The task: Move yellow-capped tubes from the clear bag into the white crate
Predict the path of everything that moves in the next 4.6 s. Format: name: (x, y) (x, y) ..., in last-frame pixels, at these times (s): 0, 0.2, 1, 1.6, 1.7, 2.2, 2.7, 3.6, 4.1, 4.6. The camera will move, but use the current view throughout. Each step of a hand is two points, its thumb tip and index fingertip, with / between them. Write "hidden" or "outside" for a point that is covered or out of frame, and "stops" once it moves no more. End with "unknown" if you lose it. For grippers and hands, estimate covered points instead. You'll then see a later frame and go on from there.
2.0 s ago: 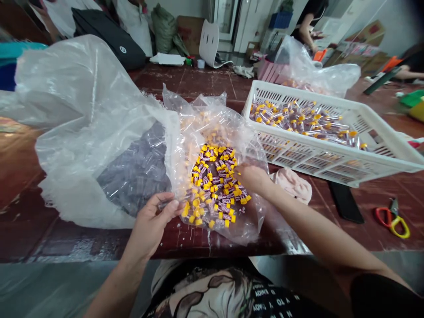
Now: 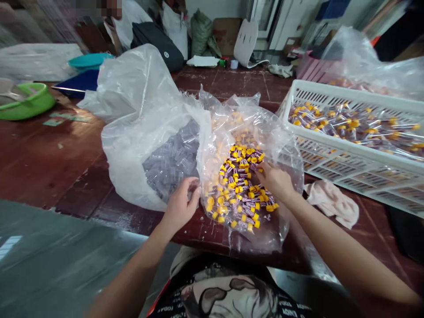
clear tube with yellow cap: (195, 186) (217, 185) (376, 107) hidden hidden hidden hidden hidden hidden hidden
clear tube with yellow cap: hidden hidden hidden (195, 173) (203, 182) (234, 185) hidden hidden hidden hidden
clear tube with yellow cap: hidden hidden hidden hidden hidden hidden hidden hidden (224, 187) (389, 106)
left hand: (199, 188)/(198, 180) (220, 190)/(222, 181) (184, 162)/(182, 158) (197, 176)/(190, 173) (204, 182)/(198, 179) (240, 186)/(243, 184) (175, 186)/(181, 179) (186, 189)/(187, 185) (228, 195)/(228, 187) (163, 174)/(161, 169)
right hand: (257, 171)/(257, 168) (247, 178)/(244, 168) (333, 125)/(381, 94) (249, 175)/(250, 173) (250, 175)/(251, 172) (243, 201)/(240, 175) unknown

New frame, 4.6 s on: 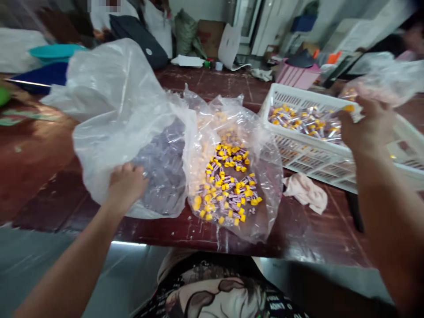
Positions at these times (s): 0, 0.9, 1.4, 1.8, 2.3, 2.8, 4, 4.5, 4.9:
clear tube with yellow cap: hidden (215, 187) (222, 192) hidden hidden hidden hidden hidden hidden
clear tube with yellow cap: hidden hidden hidden hidden (171, 183) (217, 184) (329, 119) hidden hidden
left hand: (149, 177)/(146, 171) (215, 193)/(217, 190) (228, 199)/(230, 189) (152, 178)/(157, 177) (178, 187)/(178, 176) (219, 192)/(221, 198) (173, 193)/(172, 190) (175, 202)/(174, 194) (187, 189)/(183, 176)
right hand: (338, 110)/(343, 99) (226, 189)/(217, 177) (229, 202)/(222, 188) unknown

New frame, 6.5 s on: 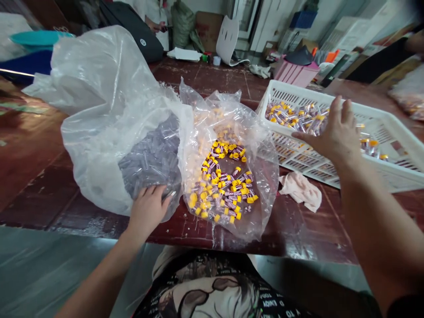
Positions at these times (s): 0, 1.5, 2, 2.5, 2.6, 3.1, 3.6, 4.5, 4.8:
clear tube with yellow cap: hidden hidden hidden (172, 174) (186, 180) (200, 187) (220, 174) hidden hidden
left hand: (170, 194)/(168, 187) (232, 178)/(230, 167) (158, 168)/(168, 164) (176, 178)/(176, 168) (189, 185)/(190, 176) (205, 190)/(206, 184) (221, 180)/(222, 175) (159, 183)/(153, 172) (164, 180)/(165, 169)
right hand: (291, 133)/(326, 99) (253, 160)/(254, 150) (231, 176)/(232, 175) (228, 179)/(227, 176) (227, 178)/(226, 177) (228, 174)/(228, 175) (231, 181)/(222, 174) (292, 184)/(300, 175) (300, 179)/(298, 186)

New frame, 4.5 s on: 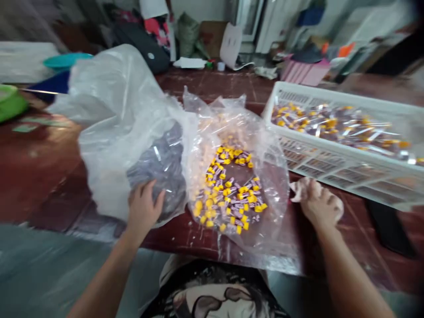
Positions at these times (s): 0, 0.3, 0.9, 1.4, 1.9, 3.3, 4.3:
left hand: (161, 193)/(156, 181) (166, 190)/(167, 178) (174, 179)/(183, 177) (177, 178)/(178, 172) (216, 186)/(219, 181) (174, 156)/(162, 142) (161, 201)/(171, 199)
right hand: (303, 191)/(311, 182) (311, 186)/(310, 193) (220, 175)/(223, 171) (232, 167)/(232, 161) (223, 184)/(217, 176) (316, 187)/(340, 181) (227, 176)/(229, 173)

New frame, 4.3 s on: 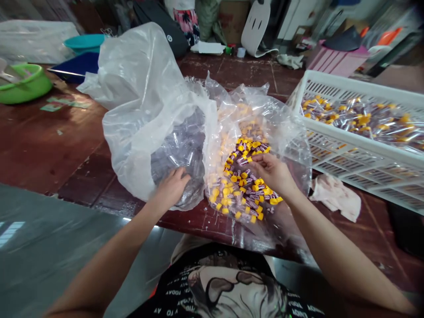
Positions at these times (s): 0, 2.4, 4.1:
left hand: (181, 183)/(190, 182) (169, 161)/(174, 153) (221, 161)/(221, 149)
right hand: (250, 164)/(250, 162) (368, 117)/(372, 103) (322, 131)/(325, 119)

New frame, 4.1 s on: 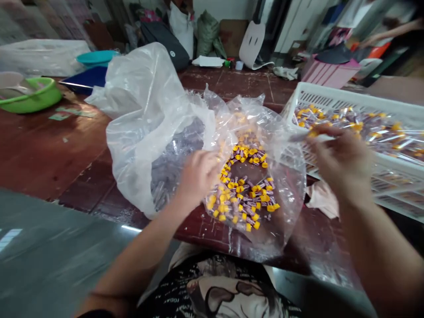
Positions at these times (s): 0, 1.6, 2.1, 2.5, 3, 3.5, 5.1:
clear tube with yellow cap: hidden (237, 174) (374, 121) hidden hidden hidden hidden
left hand: (217, 168)/(217, 156) (237, 178)/(238, 171) (182, 172)/(183, 168) (183, 175)/(184, 172) (184, 179)/(183, 172) (185, 178)/(183, 173) unknown
right hand: (311, 139)/(314, 128) (244, 177)/(240, 167) (373, 115)/(367, 119) (330, 137)/(323, 135) (255, 202)/(254, 192) (299, 165)/(281, 163) (243, 168)/(235, 164)

